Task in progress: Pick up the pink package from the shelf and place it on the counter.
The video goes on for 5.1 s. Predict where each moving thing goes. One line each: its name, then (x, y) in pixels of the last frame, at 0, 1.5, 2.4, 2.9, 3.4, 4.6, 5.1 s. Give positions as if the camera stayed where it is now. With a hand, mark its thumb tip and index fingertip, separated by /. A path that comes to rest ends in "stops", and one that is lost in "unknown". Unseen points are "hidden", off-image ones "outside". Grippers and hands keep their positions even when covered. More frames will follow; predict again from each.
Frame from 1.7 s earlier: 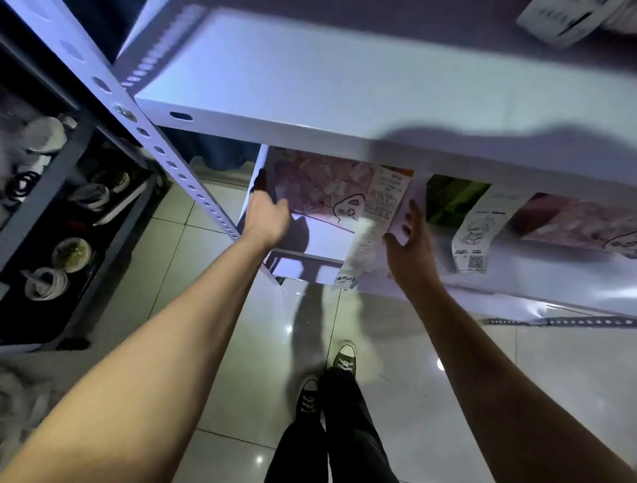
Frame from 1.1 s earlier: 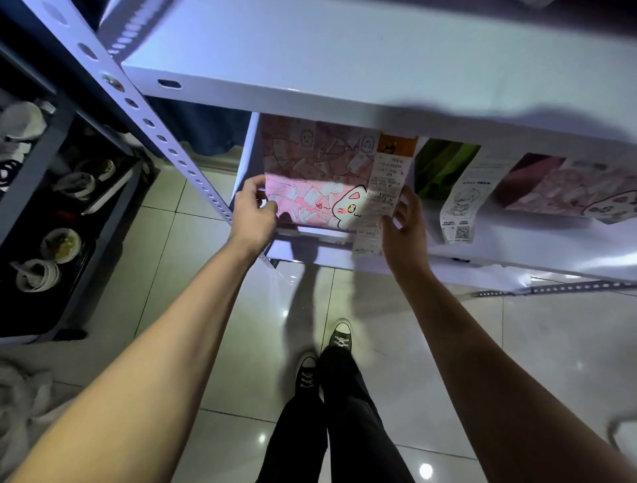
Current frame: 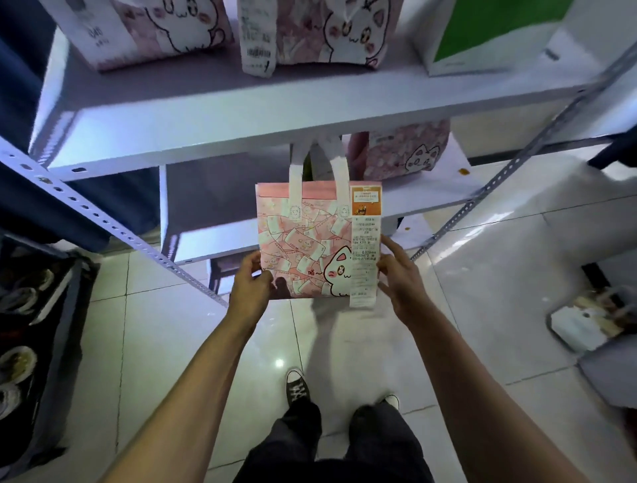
pink cat-print bag with long receipt: (316, 240) outside outside outside outside outside outside
left hand: (278, 268)/(274, 253) outside outside outside outside outside outside
right hand: (386, 258)/(379, 237) outside outside outside outside outside outside

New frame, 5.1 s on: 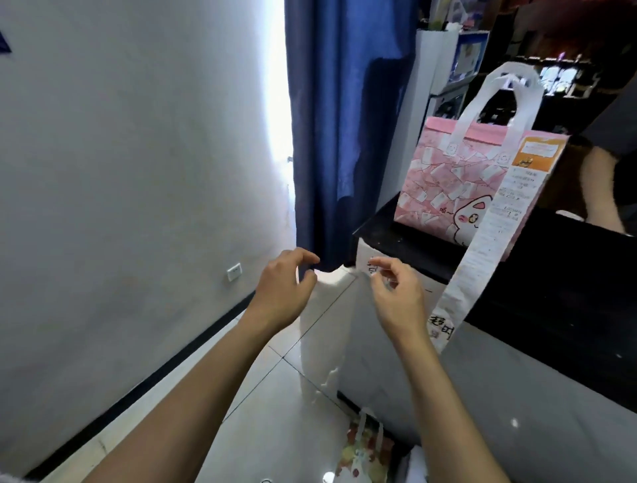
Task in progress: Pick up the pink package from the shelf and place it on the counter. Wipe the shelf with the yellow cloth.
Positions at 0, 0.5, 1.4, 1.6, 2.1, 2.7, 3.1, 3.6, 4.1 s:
left hand: (312, 267)/(319, 259) (130, 270)/(139, 258) outside outside outside outside outside outside unknown
right hand: (376, 272)/(369, 260) (181, 250)/(171, 241) outside outside outside outside outside outside outside

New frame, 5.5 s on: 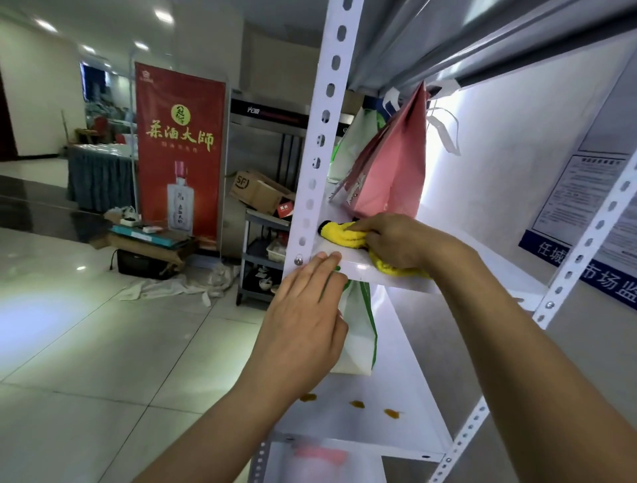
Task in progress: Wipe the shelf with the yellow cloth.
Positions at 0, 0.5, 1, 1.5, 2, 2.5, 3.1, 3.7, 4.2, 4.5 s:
yellow cloth with black trim: (350, 237) (346, 245) (467, 254) (406, 253) (334, 229) (349, 247) (476, 264) (448, 337) (394, 416) (362, 410)
left hand: (333, 313)/(343, 281) (328, 312)/(341, 286) (330, 309)/(342, 290) (333, 312)/(341, 290) (329, 313)/(341, 297) (329, 311)/(340, 296) (334, 311)/(343, 301) (328, 378)/(340, 345) (301, 471)/(311, 429) (294, 481)/(305, 440)
right hand: (366, 232)/(345, 227) (372, 254)/(345, 240) (490, 254)/(480, 249) (420, 253)/(383, 242) (351, 225)/(330, 216) (370, 248)/(341, 247) (502, 271)/(488, 263) (475, 357)/(452, 328) (402, 444)/(398, 409) (377, 439)/(361, 402)

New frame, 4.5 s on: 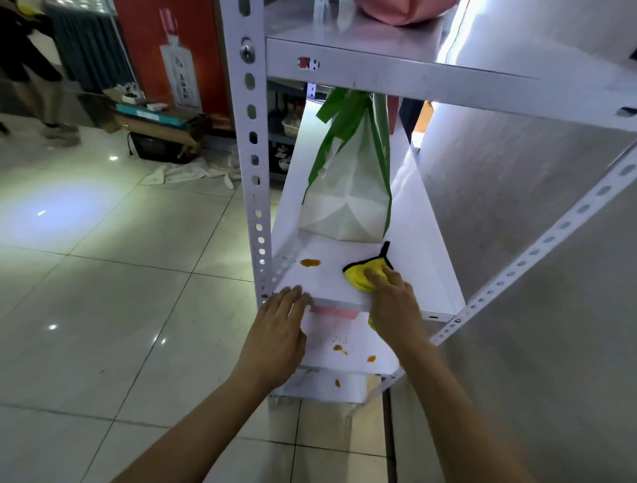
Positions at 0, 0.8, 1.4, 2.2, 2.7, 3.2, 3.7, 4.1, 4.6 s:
yellow cloth with black trim: (367, 275) (284, 247) (371, 276) (409, 254) (408, 252) (325, 264) (296, 262) (388, 274) (398, 303)
left hand: (292, 333)/(305, 300) (288, 335)/(300, 297) (294, 323)/(302, 303) (294, 331)/(306, 304) (293, 335)/(304, 300) (285, 335)/(299, 298) (279, 333)/(292, 314) (277, 341)/(290, 325) (290, 358)/(297, 335)
right hand: (382, 301)/(369, 267) (289, 259)/(274, 245) (388, 304)/(374, 271) (421, 273)/(412, 250) (419, 274)/(410, 250) (337, 286)/(327, 254) (307, 289)/(297, 258) (395, 302)/(394, 270) (404, 323)/(403, 299)

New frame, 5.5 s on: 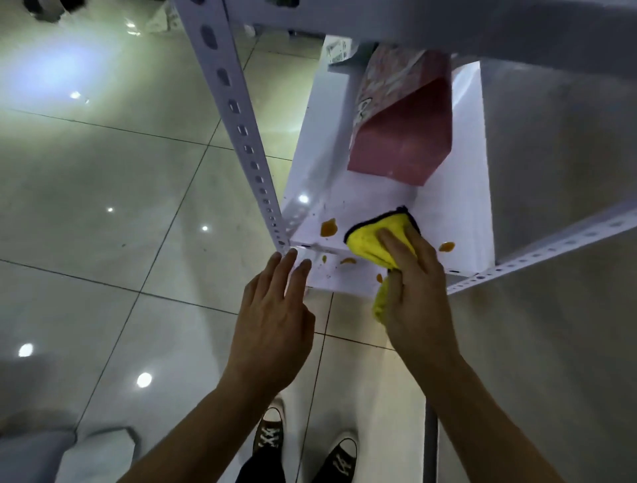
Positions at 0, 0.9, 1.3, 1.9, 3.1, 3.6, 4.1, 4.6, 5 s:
yellow cloth with black trim: (380, 241) (401, 229) (345, 238) (326, 216) (411, 249) (378, 244) (348, 237) (434, 233) (435, 220)
left hand: (299, 311)/(302, 262) (309, 301)/(317, 262) (299, 287)/(302, 250) (307, 280)/(313, 239) (311, 288)/(315, 238) (309, 291)/(313, 240) stops
right hand: (389, 267)/(377, 230) (410, 256)/(409, 225) (360, 265)/(348, 234) (338, 242)/(327, 208) (415, 281)/(416, 242) (377, 274)/(379, 233) (361, 257)/(352, 222) (442, 262)/(437, 230) (439, 257)/(438, 223)

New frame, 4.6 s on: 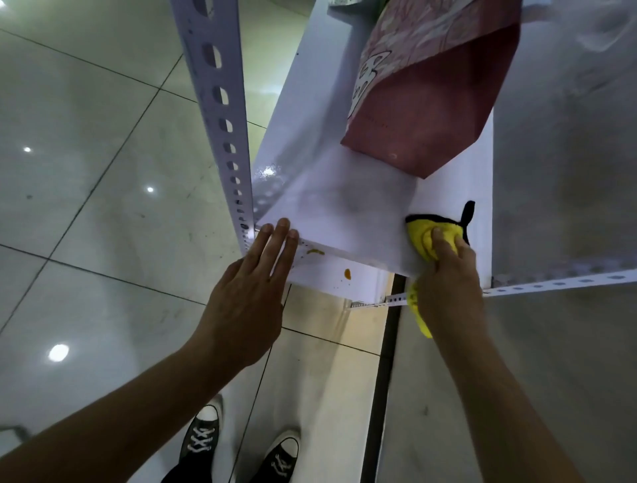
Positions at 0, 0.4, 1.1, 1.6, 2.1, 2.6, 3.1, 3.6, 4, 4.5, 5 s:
yellow cloth with black trim: (432, 237) (435, 222) (377, 305) (333, 304) (268, 240) (281, 248) (339, 267) (324, 251) (349, 257) (362, 249) (344, 265)
left hand: (271, 298)/(287, 232) (271, 297)/(290, 233) (278, 297)/(287, 244) (274, 340)/(279, 301) (278, 303)/(279, 275) (271, 297)/(271, 274) (279, 299)/(283, 272) stops
right hand: (438, 273)/(436, 234) (434, 266)/(438, 226) (387, 332)/(385, 297) (339, 318)/(335, 294) (278, 251)/(272, 235) (288, 261)/(287, 244) (338, 278)/(341, 263) (325, 267)/(327, 247) (346, 272)/(352, 254) (360, 266)/(365, 248) (341, 277)/(342, 262)

